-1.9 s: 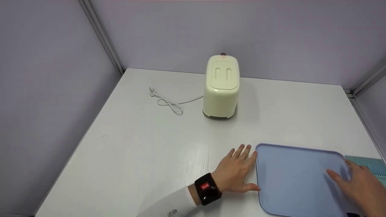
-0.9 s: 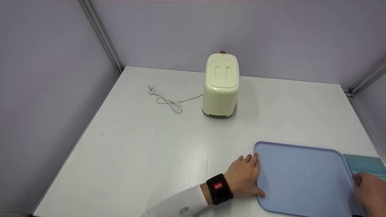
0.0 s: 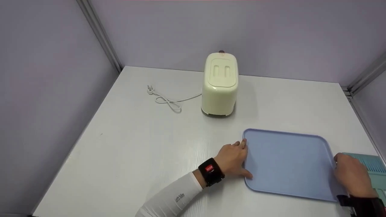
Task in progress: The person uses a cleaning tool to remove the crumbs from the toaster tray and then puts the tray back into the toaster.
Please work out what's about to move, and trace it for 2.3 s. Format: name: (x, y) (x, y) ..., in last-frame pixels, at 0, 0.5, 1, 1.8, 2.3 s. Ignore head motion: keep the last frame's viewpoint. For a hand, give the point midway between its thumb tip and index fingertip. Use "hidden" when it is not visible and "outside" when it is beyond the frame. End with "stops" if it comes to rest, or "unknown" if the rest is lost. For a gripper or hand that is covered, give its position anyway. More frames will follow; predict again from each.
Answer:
blue plastic tray: (291, 164) (286, 156) (285, 147) (283, 143) (282, 143)
left hand: (249, 159) (246, 151) (246, 143) (246, 138) (241, 133)
right hand: (339, 165) (334, 156) (331, 151) (329, 144) (307, 131)

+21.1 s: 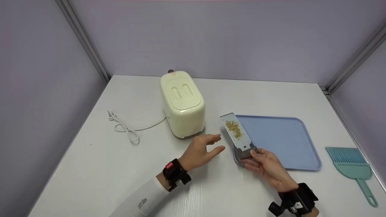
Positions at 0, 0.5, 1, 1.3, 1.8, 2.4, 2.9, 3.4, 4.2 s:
metal crumb tray: (238, 134) (237, 134) (236, 133) (237, 133) (236, 131) (235, 131) (236, 131) (239, 129) (245, 131)
left hand: (222, 143) (229, 142) (235, 142) stops
right hand: (249, 151) (249, 150) (248, 149) (247, 149) (249, 148) (249, 139) (244, 139) (246, 141) (250, 143)

